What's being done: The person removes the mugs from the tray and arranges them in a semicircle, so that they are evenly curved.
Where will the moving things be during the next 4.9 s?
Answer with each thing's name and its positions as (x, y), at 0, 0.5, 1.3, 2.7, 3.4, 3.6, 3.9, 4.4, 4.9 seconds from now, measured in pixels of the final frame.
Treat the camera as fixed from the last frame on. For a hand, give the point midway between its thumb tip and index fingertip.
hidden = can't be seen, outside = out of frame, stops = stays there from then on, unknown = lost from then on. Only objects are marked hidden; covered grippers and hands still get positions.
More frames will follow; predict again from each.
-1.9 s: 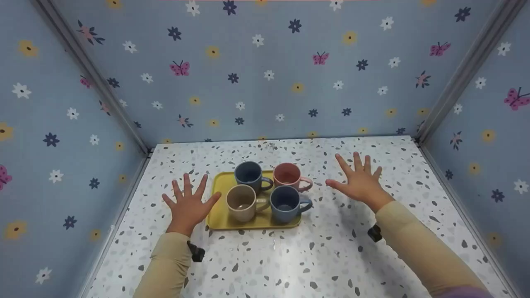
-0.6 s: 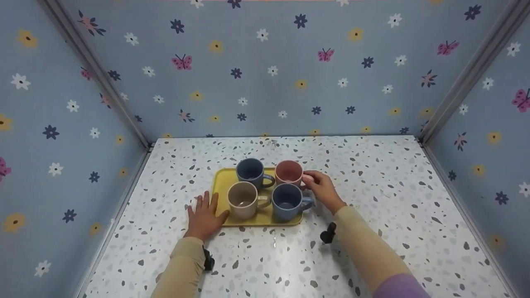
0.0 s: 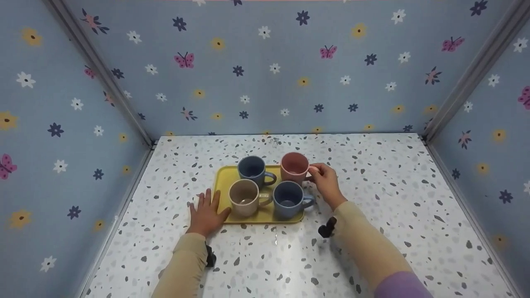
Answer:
pink mug: (295, 167) (309, 169) (322, 172) (333, 165) stops
right hand: (302, 163) (317, 162) (332, 164) (347, 150) (331, 149) (317, 161) (303, 177) (298, 188) (298, 192)

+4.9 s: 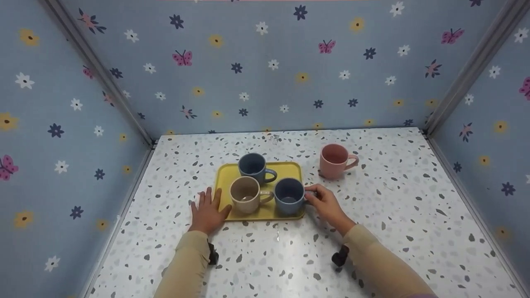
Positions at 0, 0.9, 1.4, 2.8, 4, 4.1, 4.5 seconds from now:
blue mug: (289, 195) (310, 184) (327, 185) (361, 178) (360, 172) stops
right hand: (299, 188) (320, 179) (337, 180) (371, 170) (369, 163) stops

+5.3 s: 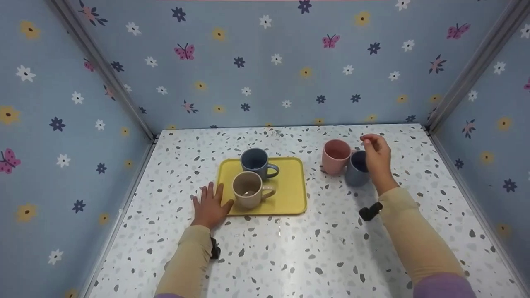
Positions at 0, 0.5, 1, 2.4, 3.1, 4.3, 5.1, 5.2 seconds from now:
beige mug: (248, 190) (248, 190) (248, 190) (250, 191) (270, 192) (319, 185) (339, 190) (341, 191)
right hand: (359, 134) (319, 140) (283, 162) (259, 184) (280, 186) (329, 180) (348, 185) (351, 185)

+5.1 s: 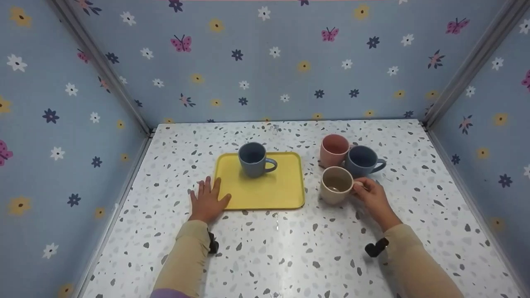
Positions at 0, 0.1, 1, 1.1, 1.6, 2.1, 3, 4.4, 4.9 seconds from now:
beige mug: (336, 185) (339, 185) (361, 188) stops
right hand: (345, 180) (348, 180) (370, 182) (371, 182) (373, 182) (372, 180) (368, 145) (279, 148) (265, 153)

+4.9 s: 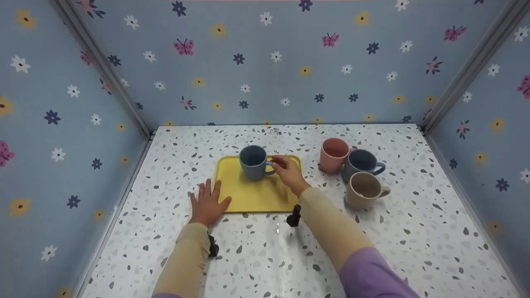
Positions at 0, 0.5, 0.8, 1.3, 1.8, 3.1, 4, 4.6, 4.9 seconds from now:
blue mug: (253, 162) (254, 162) (259, 161) (278, 158) (288, 156) (303, 158) (307, 161) stops
yellow tray: (259, 184) (259, 184) (259, 184) (259, 184) (259, 184) (247, 186) stops
left hand: (219, 184) (219, 184) (219, 184) (219, 184) (215, 184) (203, 186) stops
right hand: (266, 156) (264, 163) (269, 163) (288, 162) (298, 160) (311, 163) (315, 167) stops

